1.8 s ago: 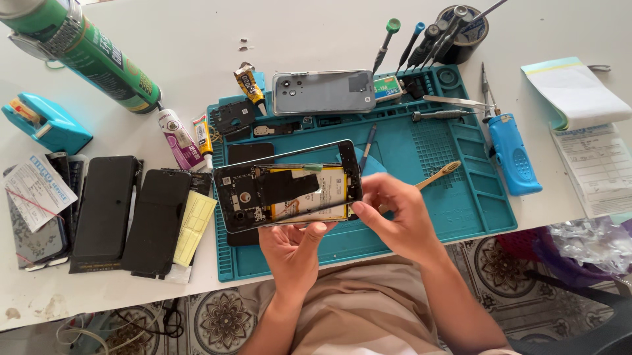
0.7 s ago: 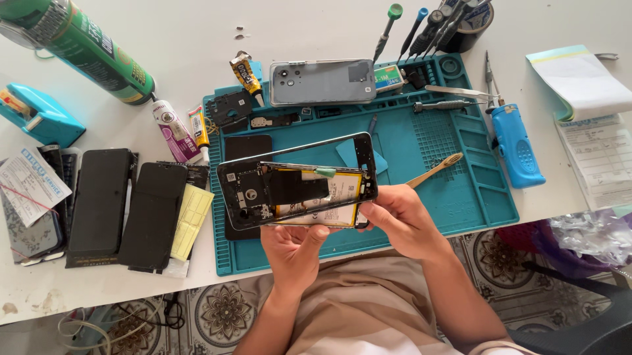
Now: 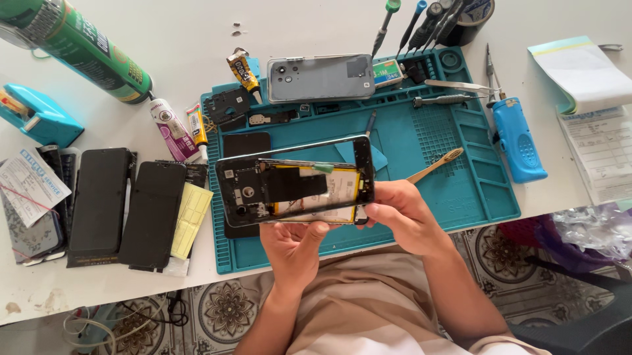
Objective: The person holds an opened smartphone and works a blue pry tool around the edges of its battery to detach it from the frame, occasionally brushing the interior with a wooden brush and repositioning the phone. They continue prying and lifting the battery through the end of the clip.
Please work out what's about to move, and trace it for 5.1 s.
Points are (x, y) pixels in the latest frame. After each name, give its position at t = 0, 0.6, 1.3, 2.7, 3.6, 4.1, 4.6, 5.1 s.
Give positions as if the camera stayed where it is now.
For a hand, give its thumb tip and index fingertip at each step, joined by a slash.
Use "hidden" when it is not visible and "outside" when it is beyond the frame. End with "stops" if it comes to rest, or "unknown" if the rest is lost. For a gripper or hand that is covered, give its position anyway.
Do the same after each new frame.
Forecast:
opened smartphone with exposed battery: (295, 184) (295, 185) (293, 186) (312, 181) (322, 188) (319, 187) (299, 190) (295, 190)
left hand: (324, 222)/(297, 193) (326, 222)/(301, 195) (322, 223)/(295, 194) (337, 216)/(308, 182) (351, 225)/(333, 193) (344, 226)/(324, 191) (327, 218)/(305, 190) (323, 221)/(303, 192)
right hand: (370, 206)/(354, 210) (364, 202)/(350, 205) (362, 207)/(349, 208) (379, 179)/(377, 159) (390, 169)/(388, 164) (387, 170)/(386, 164) (384, 186)/(377, 165) (365, 207)/(356, 218)

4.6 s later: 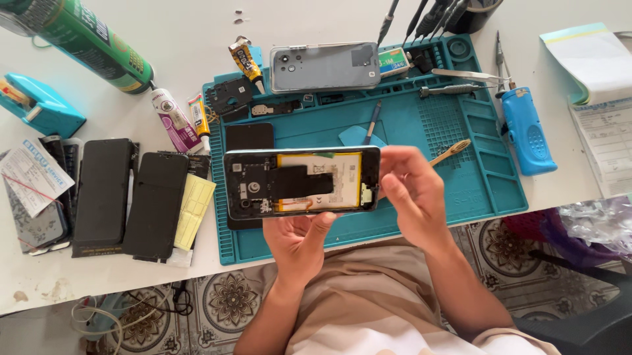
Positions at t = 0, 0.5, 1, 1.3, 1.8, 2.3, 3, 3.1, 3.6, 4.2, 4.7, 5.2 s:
opened smartphone with exposed battery: (302, 182) (298, 182) (298, 185) (297, 186) (334, 184) (343, 188) (349, 175) (351, 174) (366, 163) (371, 173) (337, 167) (306, 166)
left hand: (330, 211)/(309, 182) (326, 213)/(306, 184) (325, 213)/(314, 194) (325, 214)/(319, 198) (317, 220)/(315, 198) (329, 224)/(341, 199) (289, 211)/(339, 194) (291, 208)/(340, 194) (311, 202)/(348, 202) (296, 190)/(328, 171) (356, 207)/(325, 167) (325, 204)/(313, 167)
right hand: (388, 178)/(381, 157) (369, 200)/(359, 210) (370, 201)/(362, 212) (371, 201)/(361, 211) (409, 193)/(382, 184) (424, 181)/(394, 185) (428, 162)/(400, 177) (430, 160)/(401, 173) (444, 157)/(411, 170) (448, 156)/(414, 153) (411, 178)/(383, 178) (381, 189)/(378, 161)

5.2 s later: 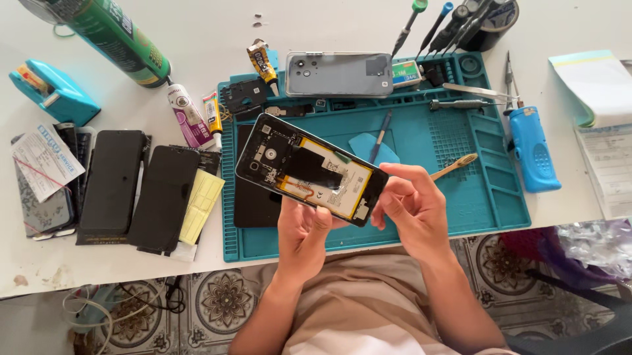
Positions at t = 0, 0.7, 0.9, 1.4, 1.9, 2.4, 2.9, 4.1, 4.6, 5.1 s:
opened smartphone with exposed battery: (312, 170) (297, 176) (298, 177) (300, 176) (306, 179) (314, 187) (312, 187) (335, 199) (349, 207) (362, 216)
left hand: (329, 208)/(319, 171) (344, 210)/(298, 174) (344, 210)/(295, 172) (345, 211)/(298, 174) (348, 215)/(310, 177) (352, 220)/(318, 181) (343, 205)/(317, 179) (362, 219)/(339, 190) (369, 229)/(352, 198) (376, 242)/(362, 205)
right hand: (384, 197)/(384, 169) (363, 218)/(366, 195) (368, 214)/(365, 195) (364, 214)/(361, 218) (376, 207)/(362, 223) (366, 216)/(362, 219) (359, 219)/(360, 222) (373, 208)/(371, 213) (383, 208)/(377, 211) (401, 207)/(376, 204)

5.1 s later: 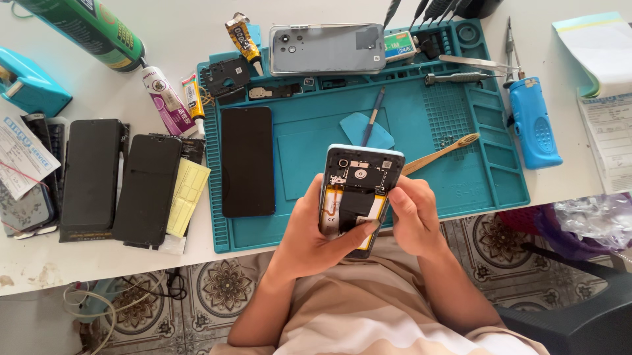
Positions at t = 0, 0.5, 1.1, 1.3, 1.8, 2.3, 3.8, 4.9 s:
opened smartphone with exposed battery: (357, 199) (371, 207) (367, 219) (368, 243) (349, 199) (343, 183) (351, 183) (363, 180)
left hand: (371, 225)/(356, 188) (378, 237)/(365, 204) (356, 210)/(361, 214) (341, 197)/(348, 227) (288, 174)/(313, 185) (263, 169)/(286, 161) (330, 191)/(307, 186) (351, 186)/(331, 181)
right hand: (397, 188)/(371, 187) (424, 172)/(402, 192) (412, 167)/(394, 189) (387, 179)/(383, 206) (413, 174)/(371, 182) (411, 153)/(388, 169) (391, 180)/(385, 162) (367, 185)/(364, 174)

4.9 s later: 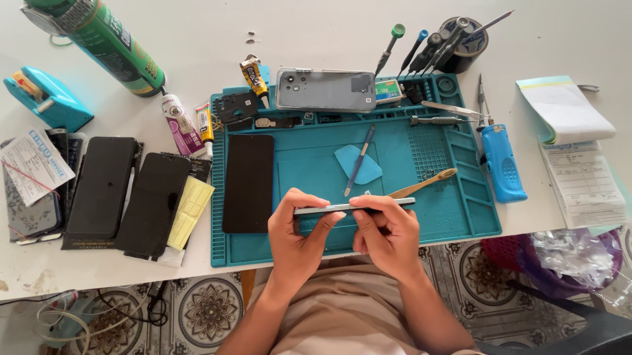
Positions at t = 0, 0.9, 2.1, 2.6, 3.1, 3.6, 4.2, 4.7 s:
opened smartphone with exposed battery: (354, 206) (345, 204) (333, 217) (313, 197) (305, 188) (306, 188) (295, 184) (319, 198)
wooden brush: (417, 186) (417, 186) (417, 186) (417, 186) (412, 194) (420, 173) (369, 198) (343, 214)
left hand: (342, 212)/(324, 205) (320, 207)/(303, 197) (334, 222)/(284, 170) (313, 204)/(298, 167) (316, 200)/(290, 161) (308, 197)/(297, 162) (303, 198)/(278, 161) (313, 215)/(310, 170)
right hand: (357, 212)/(354, 201) (373, 203)/(388, 189) (354, 235)/(360, 229) (325, 260)/(320, 234) (381, 188)/(395, 197) (433, 206)/(438, 177) (386, 205)/(382, 194) (349, 234)/(352, 204)

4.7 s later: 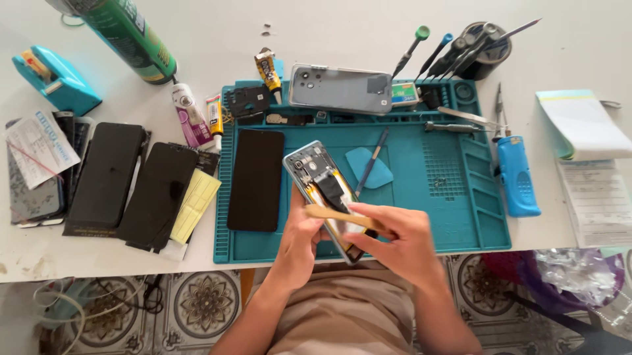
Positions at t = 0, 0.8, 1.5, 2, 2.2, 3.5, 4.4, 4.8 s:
opened smartphone with exposed battery: (325, 199) (331, 221) (310, 201) (308, 201) (303, 200) (304, 204) (302, 205) (309, 203)
wooden brush: (351, 219) (401, 202) (380, 214) (396, 168) (410, 161) stops
thin blue pry tool: (372, 161) (372, 161) (372, 161) (372, 161) (372, 161) (366, 207) (351, 249) (367, 233)
left hand: (318, 216)/(317, 169) (328, 201)/(321, 187) (283, 189)/(290, 174) (259, 192)/(281, 165) (251, 194)/(272, 167) (265, 199)/(276, 171) (295, 199)/(279, 170) (288, 195)/(287, 169)
right hand: (353, 237)/(357, 207) (432, 220)/(401, 207) (396, 210)/(401, 212) (393, 177)/(402, 150) (362, 198)/(360, 165) (363, 210)/(370, 201) (329, 252)/(333, 232) (355, 238)/(352, 225)

